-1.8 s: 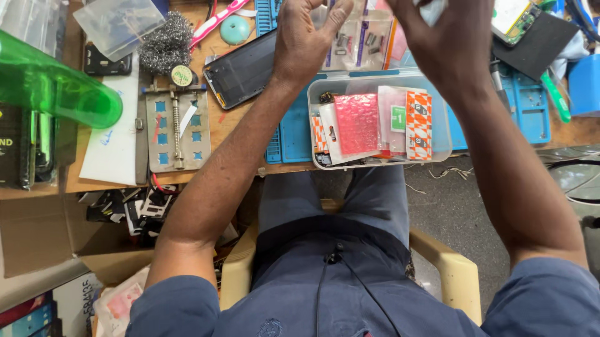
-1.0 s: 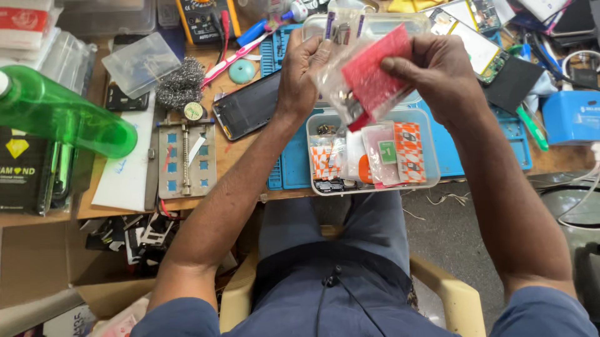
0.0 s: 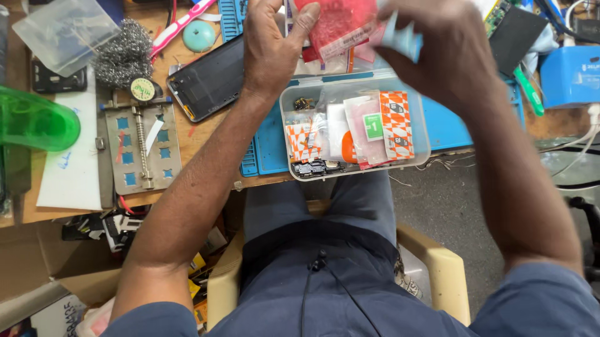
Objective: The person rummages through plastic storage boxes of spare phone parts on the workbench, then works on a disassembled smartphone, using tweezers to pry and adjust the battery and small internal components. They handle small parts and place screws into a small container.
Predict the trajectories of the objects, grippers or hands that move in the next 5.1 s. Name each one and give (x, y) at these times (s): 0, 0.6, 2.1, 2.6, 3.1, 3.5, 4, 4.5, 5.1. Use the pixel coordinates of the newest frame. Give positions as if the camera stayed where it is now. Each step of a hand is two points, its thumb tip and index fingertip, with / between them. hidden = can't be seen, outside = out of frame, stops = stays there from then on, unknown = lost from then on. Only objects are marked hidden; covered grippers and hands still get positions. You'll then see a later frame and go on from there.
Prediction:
bunch of small clear parts bags: (323, 54) (322, 55) outside (327, 49) (329, 45) (324, 49) (323, 47) (325, 37) (336, 36)
pink bubble-wrap pouch: (339, 22) (342, 32) outside hidden hidden hidden hidden hidden hidden
pink packet with green label: (367, 129) (409, 89) (332, 16) (323, 54) (322, 54) (317, 57) (317, 57) (320, 55) (325, 55)
clear bag with orange Mi logo: (343, 139) (360, 135) (413, 50) hidden hidden hidden hidden hidden hidden
clear Mi bag with black speaker part: hidden hidden hidden hidden hidden hidden (424, 75) (427, 64) (389, 114)
long orange-and-white patterned packet: (397, 125) (397, 125) (397, 125) (397, 125) (370, 89) (338, 117) (417, 41) hidden hidden
left hand: (316, 11)/outside (310, 15)/(291, 26) (320, 13)/outside (307, 23)/(295, 35) (305, 18)/(283, 17) (305, 24)/(289, 39) (308, 18)/(286, 16) (313, 15)/outside (319, 15)/outside
right hand: (372, 56)/(385, 25) (415, 84)/(413, 75) (433, 45)/(423, 35) unknown

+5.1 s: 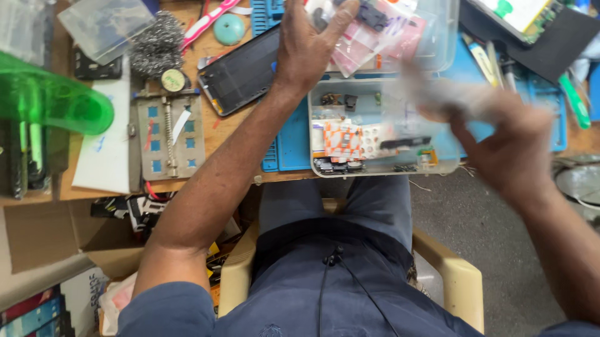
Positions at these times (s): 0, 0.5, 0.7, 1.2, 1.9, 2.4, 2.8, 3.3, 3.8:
clear plastic parts box with hinged lid: (382, 124) (382, 124) (382, 124) (386, 127) (399, 120) (402, 131) (393, 114) (401, 114) (391, 122)
bunch of small clear parts bags: (367, 34) (373, 41) (374, 37) (376, 22) (420, 141) (386, 160) hidden hidden hidden
clear Mi bag with black speaker part: (417, 117) (417, 87) (417, 74) (416, 38) hidden hidden hidden hidden hidden
small orange-and-white patterned packet: (342, 140) (335, 151) (377, 147) hidden hidden hidden hidden hidden hidden
left hand: (352, 11)/outside (354, 18)/(336, 29) unknown
right hand: (446, 121)/(448, 97) (341, 174)/(320, 129) (382, 173)/(362, 133) (421, 105)/(513, 23) (411, 150)/(410, 113) (408, 186)/(420, 123) (392, 160)/(401, 142) (396, 163)/(476, 123) (411, 170)/(441, 142)

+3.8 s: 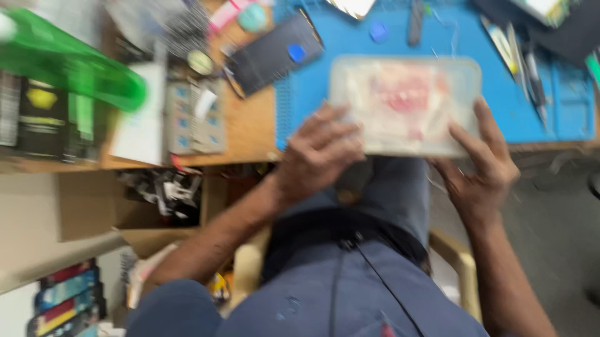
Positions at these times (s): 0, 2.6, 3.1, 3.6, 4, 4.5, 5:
clear plastic parts box with hinged lid: (405, 107) (60, 276) hidden hidden hidden hidden hidden
clear phone case with gold rim: (352, 6) (352, 6) (352, 6) (352, 6) outside (380, 38) (380, 21)
left hand: (359, 159)/(358, 145) (93, 285)/(75, 305) outside outside outside outside outside
right hand: (426, 158)/(457, 127) (400, 104)/(408, 77) (414, 126)/(429, 98) (417, 72)/(424, 42) (385, 51)/(394, 50) (397, 106)/(391, 90) (397, 84)/(393, 69)

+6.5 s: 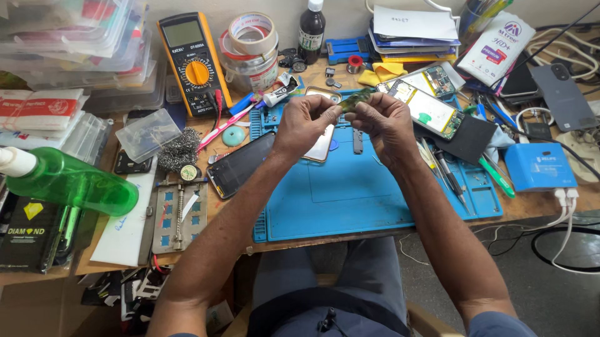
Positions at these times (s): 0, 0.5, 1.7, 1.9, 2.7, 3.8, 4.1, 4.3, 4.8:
small green-and-yellow circuit board: (353, 100) (343, 115) (384, 160) (381, 193) (364, 200) (364, 200) (364, 200) (364, 199) (383, 193)
opened smartphone with green-stickered battery: (424, 109) (424, 109) (424, 109) (424, 109) (420, 109) (346, 175) (298, 193) (307, 197) (317, 196)
left hand: (338, 109)/(338, 111) (327, 119)/(326, 128) (323, 126)/(322, 95) (311, 112)/(308, 94) (315, 121)/(314, 100) (323, 201)/(331, 147) (292, 218)/(293, 168) (301, 222)/(300, 174) (314, 224)/(314, 171)
right hand: (364, 102)/(363, 97) (361, 112)/(359, 105) (390, 139)/(394, 139) (397, 175)/(400, 167) (447, 147)/(471, 104) (376, 198)/(368, 147) (383, 197)/(371, 179) (384, 200)/(377, 187) (400, 197)/(398, 188)

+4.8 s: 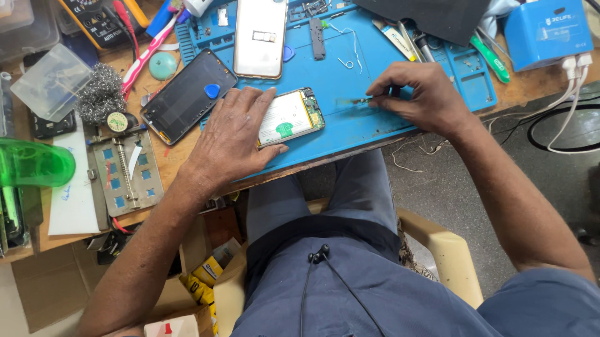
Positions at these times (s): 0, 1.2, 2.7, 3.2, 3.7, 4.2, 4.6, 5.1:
small green-and-yellow circuit board: (356, 101) (371, 78) (318, 27) (317, 25) (322, 22) (322, 27) (376, 82) (376, 82)
opened smartphone with green-stickered battery: (278, 119) (315, 101) (325, 83) (326, 83) (325, 80) (326, 80) (297, 93) (298, 113)
left hand: (282, 152)/(270, 89) (324, 130)/(316, 70) (331, 55)/(323, 30) (334, 52)/(323, 29) (332, 50)/(324, 29) (330, 51)/(324, 29) (312, 70)/(319, 47) (321, 82)/(325, 78)
right hand: (377, 103)/(374, 92) (392, 76)/(385, 67) (328, 43)/outside (328, 38)/outside (338, 48)/(328, 18) (338, 47)/(323, 24) (394, 44)/(389, 17) (424, 73)/(417, 53)

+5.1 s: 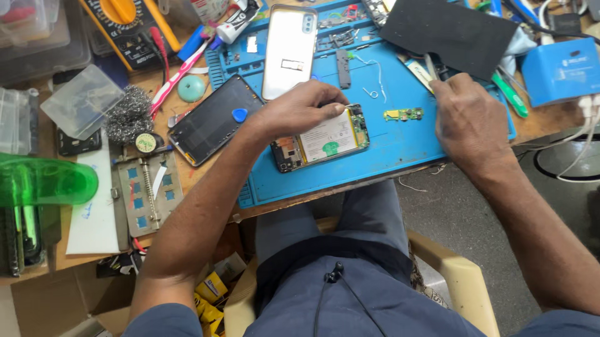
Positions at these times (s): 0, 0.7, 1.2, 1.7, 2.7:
metal tweezers: (432, 70) (487, 119) (418, 111) (411, 127) (416, 114)
left hand: (344, 109)/(346, 104) (359, 118)/(336, 122) (359, 120)/(342, 121) (358, 118)/(344, 119) (358, 112)/(345, 117)
right hand: (444, 103)/(437, 84) (459, 143)/(469, 111) (402, 114)/(405, 110) (391, 126)/(398, 120) (400, 112)/(399, 110)

